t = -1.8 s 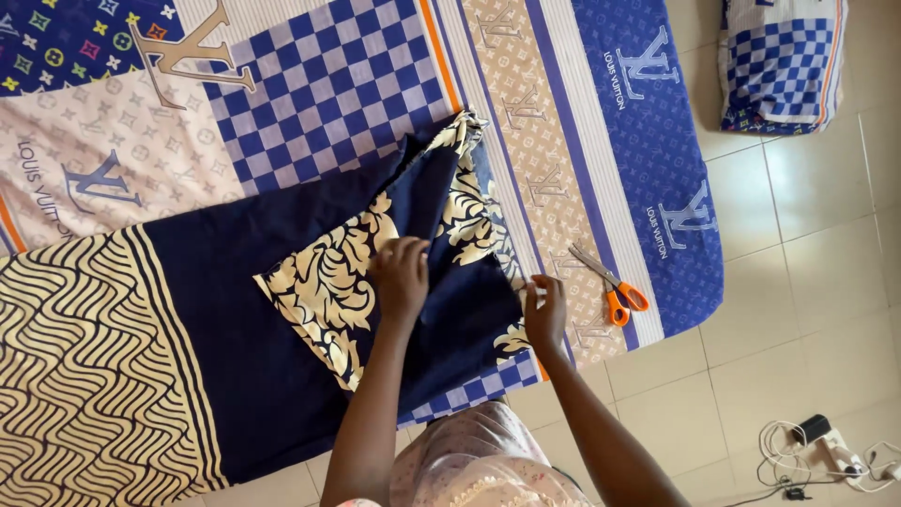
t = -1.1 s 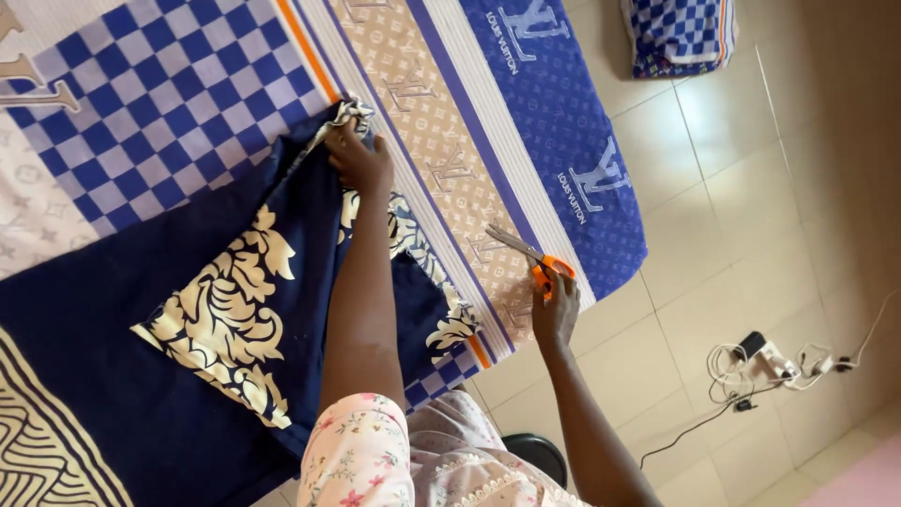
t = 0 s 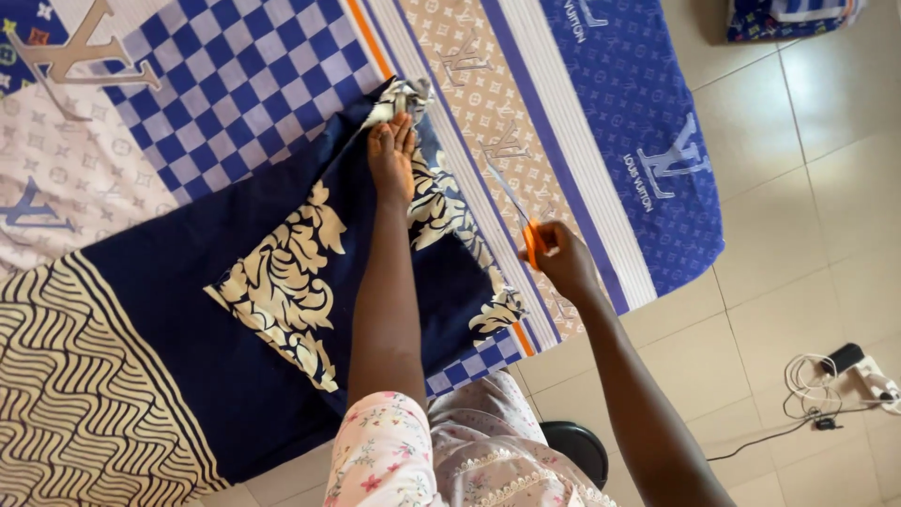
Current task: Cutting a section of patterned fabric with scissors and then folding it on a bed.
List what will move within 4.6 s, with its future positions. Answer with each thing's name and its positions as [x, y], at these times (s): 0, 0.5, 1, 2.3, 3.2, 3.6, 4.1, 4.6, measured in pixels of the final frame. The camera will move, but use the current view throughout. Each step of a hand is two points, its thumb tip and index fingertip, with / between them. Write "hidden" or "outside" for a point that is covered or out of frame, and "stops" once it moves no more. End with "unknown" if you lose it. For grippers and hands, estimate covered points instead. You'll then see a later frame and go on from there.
orange-handled scissors: [527, 223] [497, 188] [468, 193] [409, 135] [408, 122] [465, 116] [507, 176] [547, 164]
navy and cream patterned fabric: [211, 317] [211, 311] [206, 321] [208, 332] [201, 322] [195, 324] [204, 312] [145, 350]
small fabric scrap: hidden hidden hidden hidden hidden hidden [421, 132] [395, 152]
left hand: [383, 127]/[387, 121] [438, 82]/[425, 78] [384, 121]/[387, 107] [394, 134]/[401, 134] [416, 131]/[409, 133] [414, 154]/[407, 152] [429, 135]/[428, 127] [409, 154]/[404, 154]
right hand: [533, 249]/[539, 236] [493, 216]/[505, 206] [465, 221]/[480, 207] [447, 159]/[460, 141] [445, 163]/[451, 107] [490, 156]/[512, 121] [524, 200]/[530, 170] [542, 200]/[575, 167]

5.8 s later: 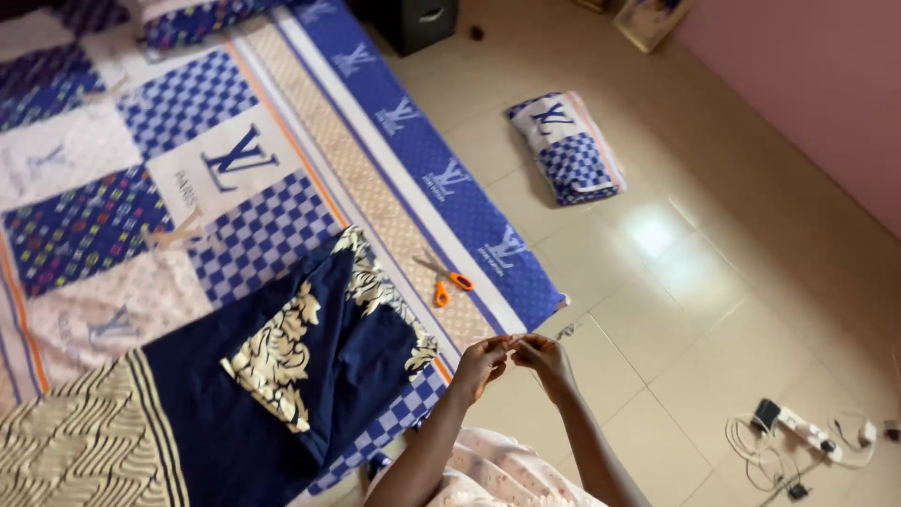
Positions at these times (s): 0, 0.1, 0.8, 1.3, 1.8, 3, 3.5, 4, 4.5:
navy and cream patterned fabric: [211, 401] [211, 401] [211, 401] [211, 401] [211, 401] [210, 408] [206, 410] [212, 406] [226, 381]
small fabric scrap: [510, 348] [524, 346] [579, 331] [578, 324] hidden hidden hidden hidden hidden
left hand: [507, 339]/[511, 338] [521, 346]/[523, 342] [578, 326]/[581, 331] [576, 324]/[580, 327] [544, 342]/[539, 340] [435, 377]/[430, 368] [430, 400]/[429, 388] [438, 402]/[437, 399] [400, 297]/[399, 288]
right hand: [515, 348]/[512, 340] [530, 342]/[524, 342] [606, 342]/[604, 331] [633, 329]/[628, 322] [533, 351]/[529, 337] [452, 374]/[462, 376] [453, 394]/[460, 383] [467, 389]/[476, 392] [418, 357]/[418, 353]

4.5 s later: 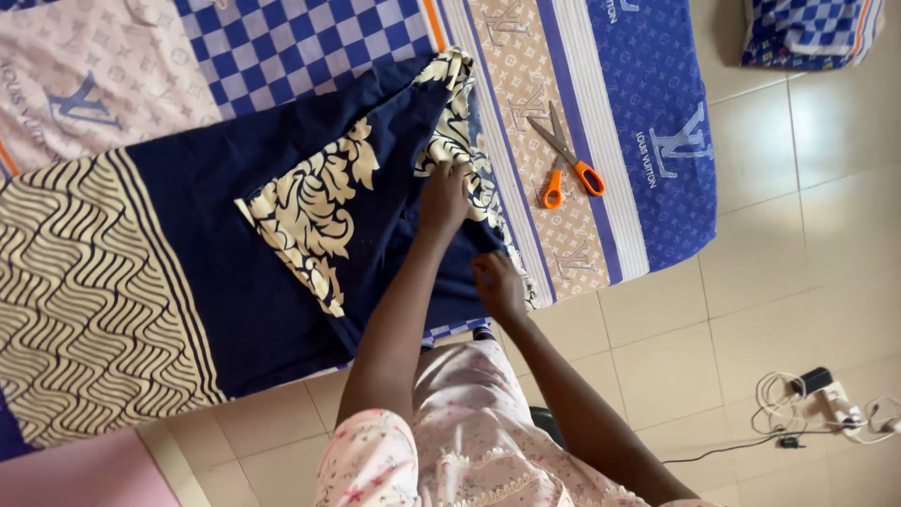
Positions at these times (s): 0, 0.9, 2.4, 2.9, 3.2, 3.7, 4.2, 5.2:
navy and cream patterned fabric: [218, 261] [336, 162] [146, 298] [119, 330] [173, 316] [223, 300] [223, 297] [112, 459]
left hand: [467, 178]/[469, 165] [457, 78]/[459, 69] [291, 256]/[288, 239] [489, 325]/[479, 302] [497, 327]/[498, 299] [491, 289]/[490, 271] [492, 311]/[493, 286] [480, 403]/[485, 379]
right hand: [476, 269]/[477, 265] [490, 261]/[531, 235] [403, 290]/[395, 262] [517, 286]/[521, 274] [513, 299]/[518, 279] [523, 280]/[531, 280] [510, 290]/[539, 279] [460, 171]/[449, 176]

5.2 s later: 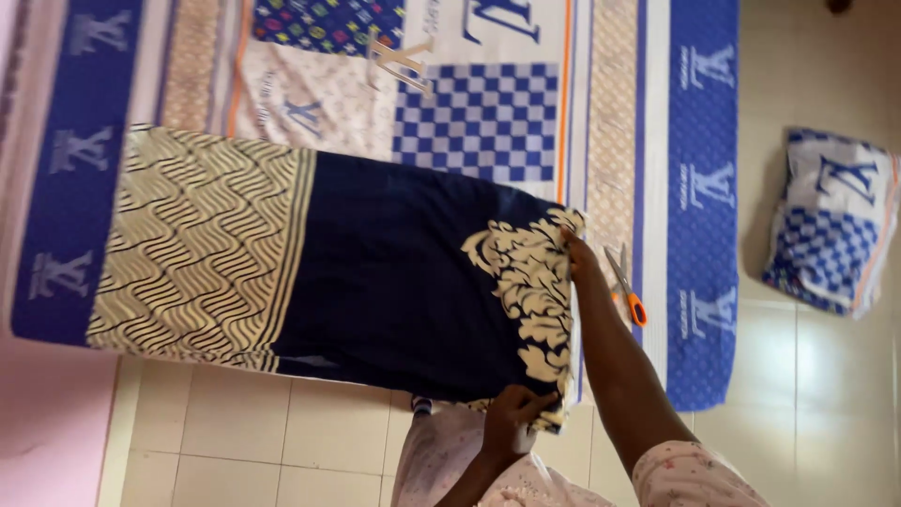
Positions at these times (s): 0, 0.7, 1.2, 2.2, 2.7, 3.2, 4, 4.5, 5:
navy and cream patterned fabric: [338, 275] [324, 249] [304, 227] [342, 223] [347, 229] [337, 183] [316, 205] [313, 203] [298, 213]
left hand: [534, 419]/[552, 394] [472, 388]/[469, 376] [338, 360]/[325, 348] [385, 391]/[373, 375] [529, 385]/[529, 364] [536, 340]/[531, 328] [286, 303]/[289, 303] [249, 320]/[251, 331] [154, 302]/[158, 308]
right hand: [561, 225]/[546, 227] [552, 170]/[560, 173] [438, 93]/[442, 80] [426, 89]/[416, 82] [555, 130]/[548, 121] [521, 174]/[523, 143] [363, 323]/[363, 310] [363, 342]/[366, 338] [331, 340]/[335, 334]

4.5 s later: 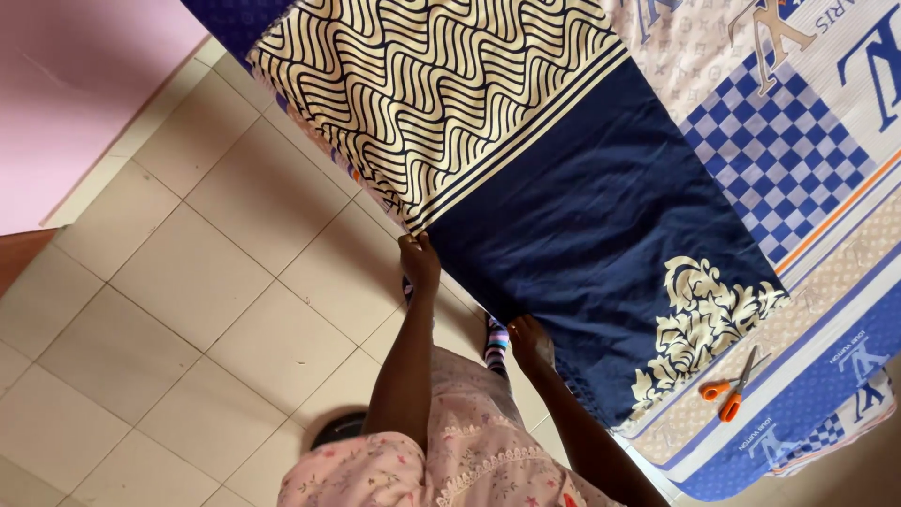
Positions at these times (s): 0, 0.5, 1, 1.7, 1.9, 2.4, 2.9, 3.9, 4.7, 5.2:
navy and cream patterned fabric: [542, 176] [543, 182] [561, 155] [571, 160] [558, 169] [549, 175] [549, 194] [574, 202] [573, 204] [595, 203]
left hand: [423, 231]/[413, 239] [364, 152]/[349, 153] [345, 127]/[317, 123] [319, 71]/[294, 35] [363, 105]/[355, 70] [511, 238]/[527, 215] [552, 326]/[572, 303] [631, 410]/[595, 406] [644, 408]/[630, 402] [655, 426]/[654, 426]
right hand: [510, 327]/[514, 326] [498, 311]/[504, 308] [415, 231]/[419, 210] [393, 224]/[384, 218] [448, 261]/[449, 252] [491, 317]/[499, 281] [561, 329]/[582, 300] [773, 303]/[808, 296] [804, 290]/[811, 291] [864, 286]/[870, 291]

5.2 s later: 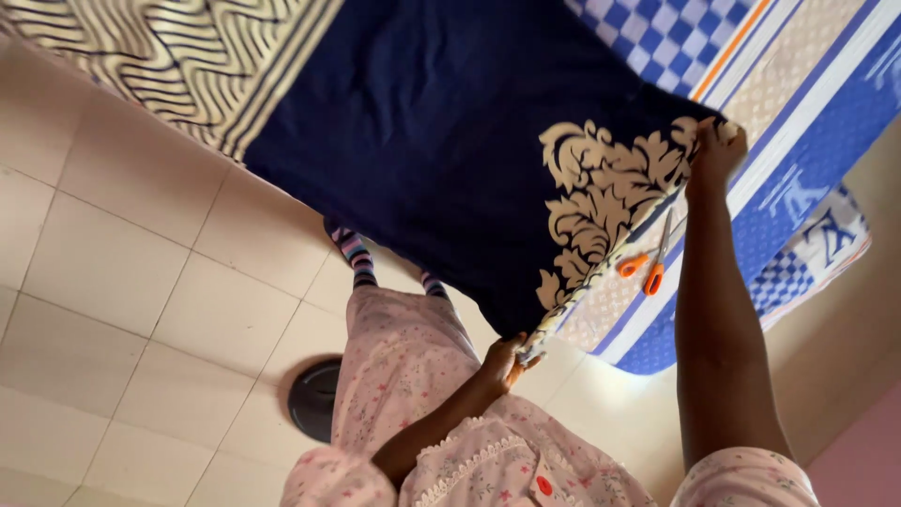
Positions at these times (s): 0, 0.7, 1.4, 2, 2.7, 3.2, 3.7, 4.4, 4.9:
navy and cream patterned fabric: [380, 106] [286, 54] outside outside outside outside outside outside outside
left hand: [528, 332]/[532, 331] [301, 215]/[305, 205] [44, 16]/[46, 10] outside [172, 28]/[155, 9] [189, 104]/[134, 81] [220, 124]/[182, 97] [303, 175]/[297, 154] [208, 156]/[202, 145]
right hand: [707, 116]/[715, 119] outside outside outside [151, 8]/outside [238, 57]/outside [282, 174]/[266, 147] outside outside

